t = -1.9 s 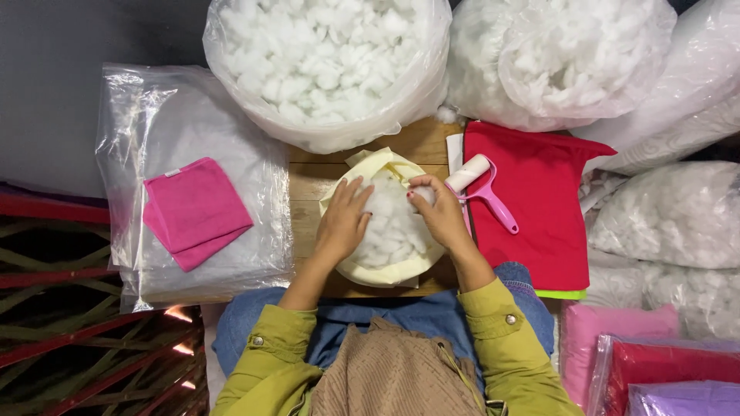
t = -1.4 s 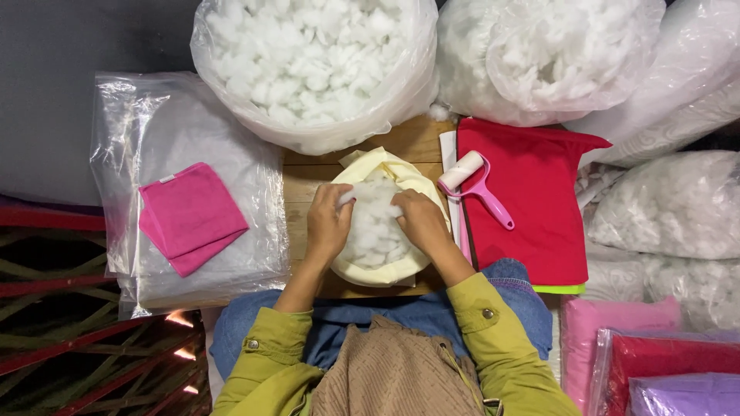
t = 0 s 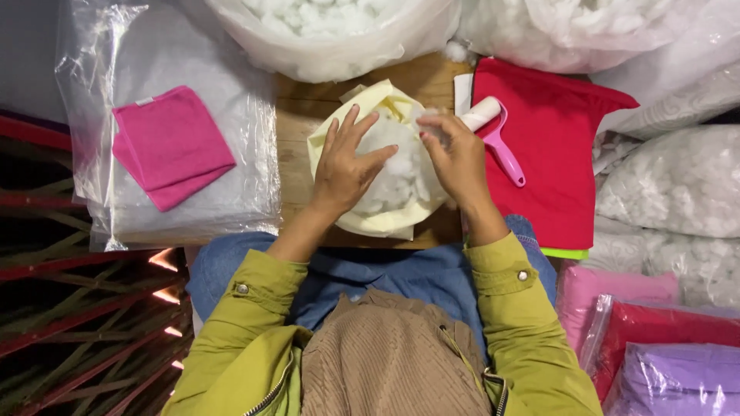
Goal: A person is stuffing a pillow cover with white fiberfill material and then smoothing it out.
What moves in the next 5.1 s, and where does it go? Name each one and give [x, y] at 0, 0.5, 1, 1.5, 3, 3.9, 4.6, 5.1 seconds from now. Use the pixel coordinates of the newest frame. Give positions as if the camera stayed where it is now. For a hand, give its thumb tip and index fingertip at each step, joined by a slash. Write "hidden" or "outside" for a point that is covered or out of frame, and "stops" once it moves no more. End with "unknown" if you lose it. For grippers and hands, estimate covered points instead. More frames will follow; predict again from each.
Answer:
first handful of white fiberfill: hidden hidden hidden hidden hidden outside [371, 164] [370, 172]
left hand: [388, 158]/[394, 150] [361, 203]/[369, 166] [371, 208]/[370, 153] [385, 201]/[376, 156] [380, 203]/[368, 148] outside [351, 181]/[348, 169] [348, 181]/[358, 162]
right hand: [423, 139]/[417, 125] [405, 216]/[398, 203] [387, 177]/[382, 153] [411, 199]/[412, 191] [384, 178]/[383, 143] outside [401, 177]/[394, 166] [394, 180]/[391, 174]

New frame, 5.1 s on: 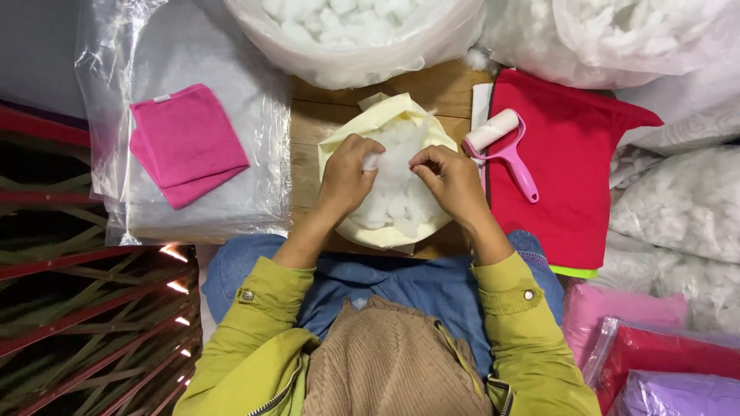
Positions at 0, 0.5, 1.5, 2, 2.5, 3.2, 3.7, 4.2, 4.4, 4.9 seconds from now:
left hand: [370, 170]/[381, 151] [362, 147]/[369, 132] [377, 203]/[386, 148] [394, 162]/[374, 138] [375, 160]/[377, 134] [384, 189]/[377, 157] [370, 153]/[360, 116] [391, 205]/[377, 132] [390, 202]/[389, 139] [397, 189]/[384, 146]
right hand: [416, 172]/[414, 166] [412, 178]/[409, 165] [403, 209]/[395, 148] [436, 204]/[430, 146] [426, 200]/[427, 194] [394, 193]/[400, 155] [389, 162]/[387, 126] [412, 197]/[403, 145] [413, 199]/[397, 151] [398, 180]/[397, 155]

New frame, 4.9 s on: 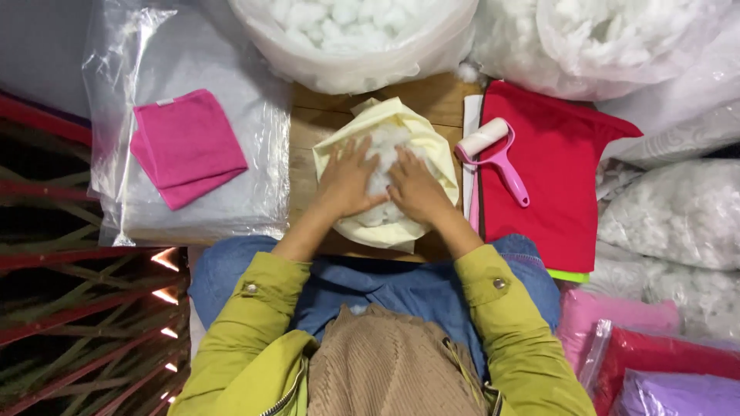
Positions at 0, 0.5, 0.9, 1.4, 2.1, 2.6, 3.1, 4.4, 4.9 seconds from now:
cream fabric pillow cover: [385, 172] [396, 155] [400, 176] [402, 164] [400, 160] [411, 173] [443, 278] [427, 252] [388, 244]
left hand: [389, 199]/[377, 157] [333, 128]/[327, 151] [351, 201]/[328, 204] [337, 118]/[335, 128] [280, 138]/[273, 150] [313, 146]/[310, 139] [306, 172]/[295, 158] [314, 133]/[319, 123] [370, 250]/[368, 258]
right hand: [390, 189]/[390, 166] [461, 140]/[464, 155] [447, 128]/[444, 121] [455, 184]/[458, 186] [507, 143]/[503, 148] [500, 160]/[517, 131] [563, 190]/[564, 162] [506, 199]/[504, 199] [400, 206]/[414, 173]

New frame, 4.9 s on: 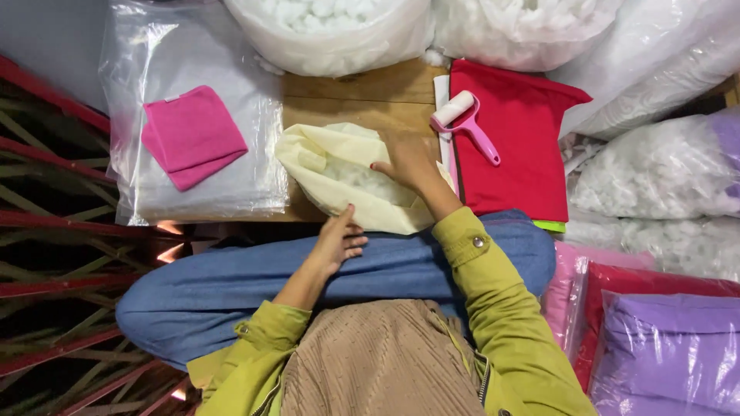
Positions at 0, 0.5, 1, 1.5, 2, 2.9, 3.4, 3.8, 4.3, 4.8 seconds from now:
cream fabric pillow cover: [358, 177] [369, 144] [366, 131] [364, 116] [361, 117] [352, 122] stops
second handful of white fiberfill: hidden hidden hidden hidden hidden hidden outside outside outside [345, 101]
left hand: [350, 204]/[350, 218] [304, 161]/[312, 159] [325, 113]/[296, 105] [294, 109]/[306, 112] [347, 175]/[350, 173] [343, 18]/outside outside [337, 8]/outside outside [334, 155]/[336, 115]
right hand: [371, 163]/[381, 135] [438, 100]/[435, 102] [414, 126]/[424, 119] [427, 103]/[426, 90] [399, 165]/[397, 163] [395, 28]/outside outside [371, 6]/outside outside [374, 127]/[366, 103]

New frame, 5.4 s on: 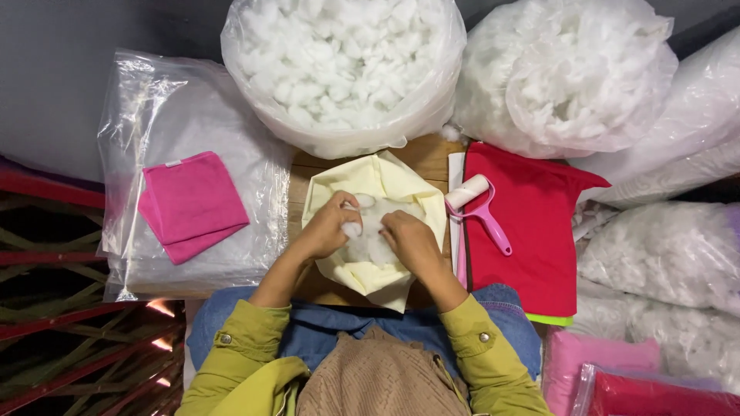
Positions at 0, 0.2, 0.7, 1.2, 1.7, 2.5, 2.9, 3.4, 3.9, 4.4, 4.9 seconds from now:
cream fabric pillow cover: [375, 228] [375, 228] [375, 228] [375, 228] [375, 228] [375, 228] [375, 228] [375, 228] [380, 238] [385, 231] [396, 240]
second handful of white fiberfill: [370, 225] [374, 216] [374, 225] [385, 226] [383, 224] hidden hidden hidden hidden hidden hidden
left hand: [347, 232]/[357, 231] [346, 217]/[350, 194] [346, 237]/[340, 218] [369, 214]/[365, 202] [366, 205]/[365, 198] [379, 247]/[383, 212] [343, 238]/[337, 221] [357, 200]/[366, 190] [315, 213]/[309, 217] [339, 192]/[334, 188] [383, 270]/[392, 247]
right hand: [385, 232]/[383, 226] [401, 226]/[402, 211] [410, 256]/[400, 234] [418, 211]/[420, 187] [403, 218]/[402, 213] [390, 213]/[397, 185] [392, 266]/[383, 253] [380, 232]/[377, 201] [432, 216]/[433, 182] [444, 205]/[448, 177] [396, 215]/[387, 193]

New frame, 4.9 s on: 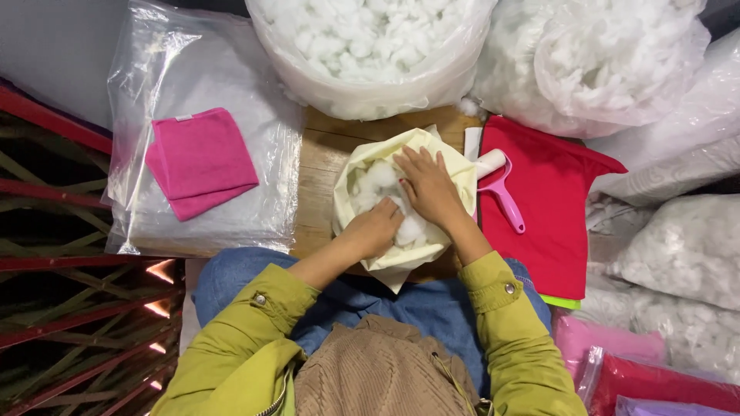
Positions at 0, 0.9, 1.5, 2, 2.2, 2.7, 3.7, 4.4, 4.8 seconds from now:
third handful of white fiberfill: hidden hidden hidden hidden hidden hidden hidden [394, 30] [418, 88]
left hand: [387, 239]/[397, 216] [376, 214]/[378, 214] [390, 212]/[387, 185] [405, 224]/[389, 197] [407, 196]/[393, 167] [405, 206]/[393, 169] [393, 72]/[390, 24] [368, 45]/[371, 26] [391, 133]/[404, 114]
right hand: [403, 182]/[395, 159] [411, 193]/[405, 183] [413, 173]/[412, 150] [412, 210]/[407, 193] [447, 158]/[461, 136] [428, 156]/[431, 137] [424, 62]/[425, 25] [423, 15]/[416, 11] [445, 119]/[434, 103]

